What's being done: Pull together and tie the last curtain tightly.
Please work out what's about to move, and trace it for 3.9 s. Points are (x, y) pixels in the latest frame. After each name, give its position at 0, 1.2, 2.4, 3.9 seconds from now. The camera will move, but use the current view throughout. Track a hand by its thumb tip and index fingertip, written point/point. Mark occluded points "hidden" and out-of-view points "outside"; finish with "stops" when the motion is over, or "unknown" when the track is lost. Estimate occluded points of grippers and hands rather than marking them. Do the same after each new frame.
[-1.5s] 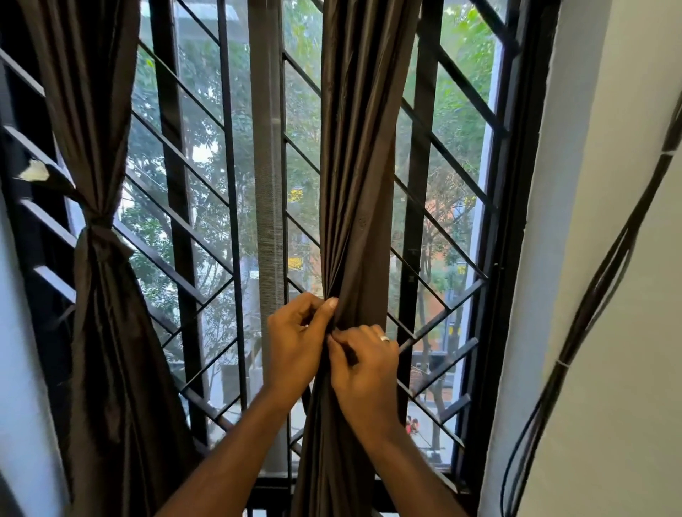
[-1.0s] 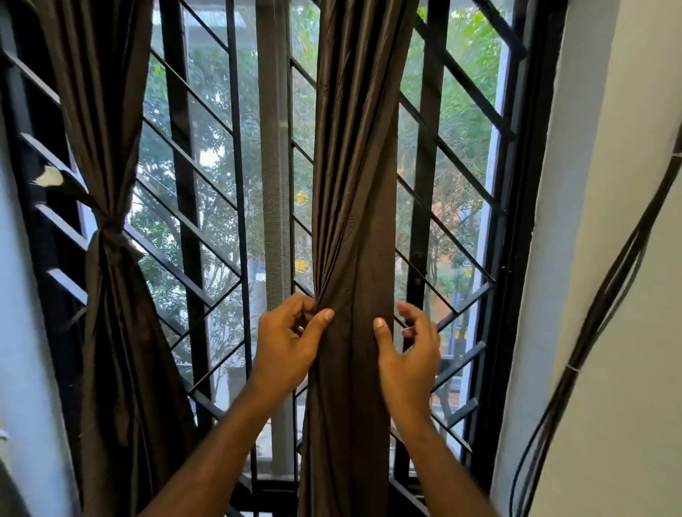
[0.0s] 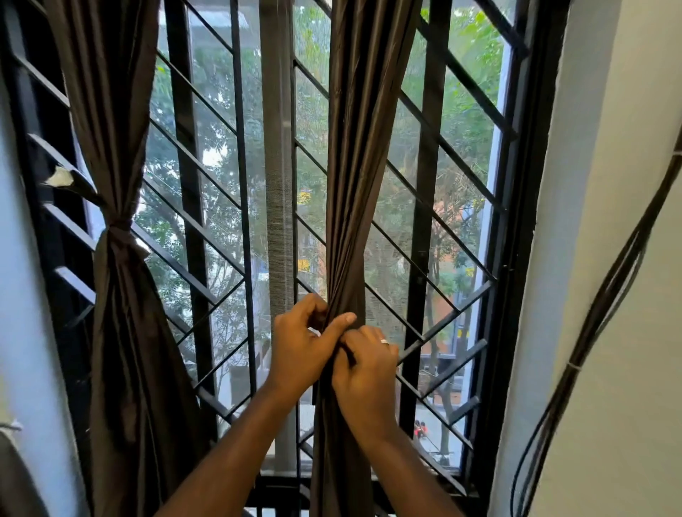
dark brown curtain: (347, 245) (334, 250) (311, 283) (342, 305)
brown fabric curtain tie: hidden hidden (339, 364) (317, 379)
left hand: (345, 309)/(326, 325) (335, 314)/(318, 323) (292, 349)/(288, 354) (316, 373)/(330, 393)
right hand: (342, 342)/(333, 347) (326, 356)/(313, 353) (341, 363)/(337, 379) (336, 372)/(333, 382)

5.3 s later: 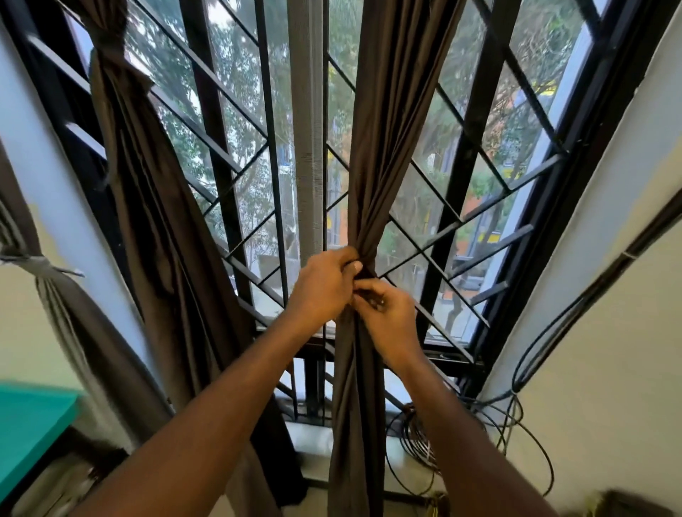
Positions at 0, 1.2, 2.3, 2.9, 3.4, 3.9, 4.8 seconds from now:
dark brown curtain: (369, 224) (373, 212) (372, 217) (376, 213) (380, 206) (378, 222) (373, 225)
brown fabric curtain tie: (363, 275) (361, 250) (360, 262) (368, 263) (380, 251) (376, 262) (374, 263)
left hand: (356, 262)/(357, 273) (359, 264)/(363, 275) (371, 271)/(355, 281) (371, 269)/(364, 271) (378, 256)/(374, 253) (368, 258)/(362, 277) (372, 252)/(363, 271)
right hand: (353, 299)/(347, 288) (369, 278)/(356, 257) (373, 274)/(359, 258) (376, 270)/(378, 267) (383, 260)/(379, 261) (363, 273)/(377, 296) (377, 266)/(371, 289)

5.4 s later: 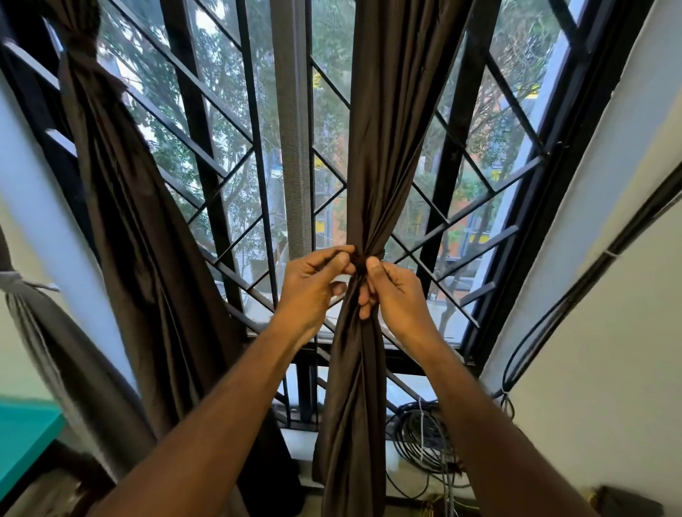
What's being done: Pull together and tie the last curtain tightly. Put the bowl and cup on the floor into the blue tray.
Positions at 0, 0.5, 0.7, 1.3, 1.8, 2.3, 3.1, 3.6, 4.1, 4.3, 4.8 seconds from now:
dark brown curtain: (369, 229) (370, 215) (374, 231) (407, 468) stops
brown fabric curtain tie: (359, 262) (366, 240) (373, 256) (382, 251) (382, 251) hidden hidden hidden hidden hidden hidden
small white bowl: hidden hidden hidden (328, 446) (328, 446) (328, 446) (328, 446) (323, 448) (318, 449) (306, 450) (244, 489)
left hand: (348, 263)/(356, 253) (350, 205)/(348, 222) (356, 217)/(349, 237) (326, 327)/(331, 355) (280, 400)/(272, 423) (290, 449)/(285, 465) (304, 458)/(301, 467) (306, 454)/(303, 460) (300, 457)/(298, 466) (294, 475)/(291, 487) (196, 513)/outside
right hand: (371, 258)/(365, 293) (382, 250)/(384, 288) (386, 275)/(394, 311) (368, 343)/(390, 372) (314, 405)/(324, 433) (302, 444)/(297, 461) (317, 462)/(314, 460) unknown

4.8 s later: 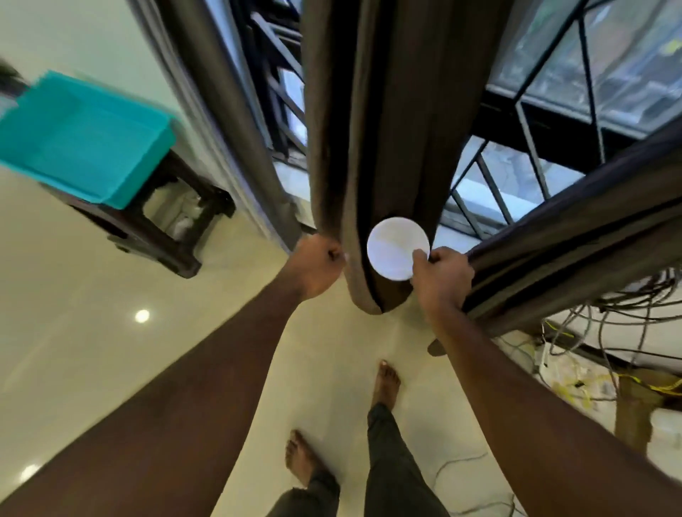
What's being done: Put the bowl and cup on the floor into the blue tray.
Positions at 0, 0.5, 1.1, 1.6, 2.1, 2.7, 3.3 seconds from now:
small white bowl: (397, 248) (135, 227) (7, 150) (34, 114) (83, 132) (94, 143) (55, 119)
left hand: (343, 253)/(330, 270) (25, 231)/outside outside outside (61, 135)/(57, 143) (75, 147)/(67, 154) (97, 127)/(82, 139)
right hand: (417, 250)/(417, 261) (173, 226)/(183, 235) (44, 150)/(63, 146) (68, 126)/(83, 127) (112, 148)/(123, 149) (123, 159)/(137, 164) (135, 150)/(138, 155)

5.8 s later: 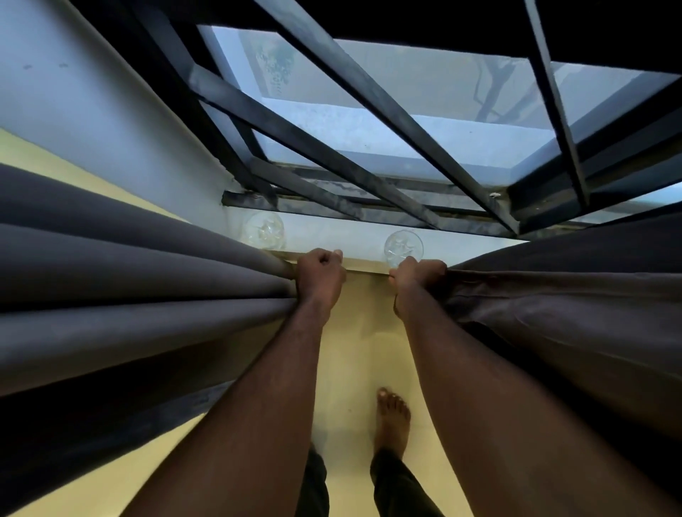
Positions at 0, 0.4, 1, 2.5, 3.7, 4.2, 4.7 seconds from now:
clear glass cup: (264, 231) (265, 231) (278, 241) hidden outside outside outside
clear glass cup: (404, 248) (360, 250) (355, 245) hidden outside outside outside
left hand: (337, 251)/(342, 264) (273, 242)/(290, 257) (271, 257)/(266, 257) unknown

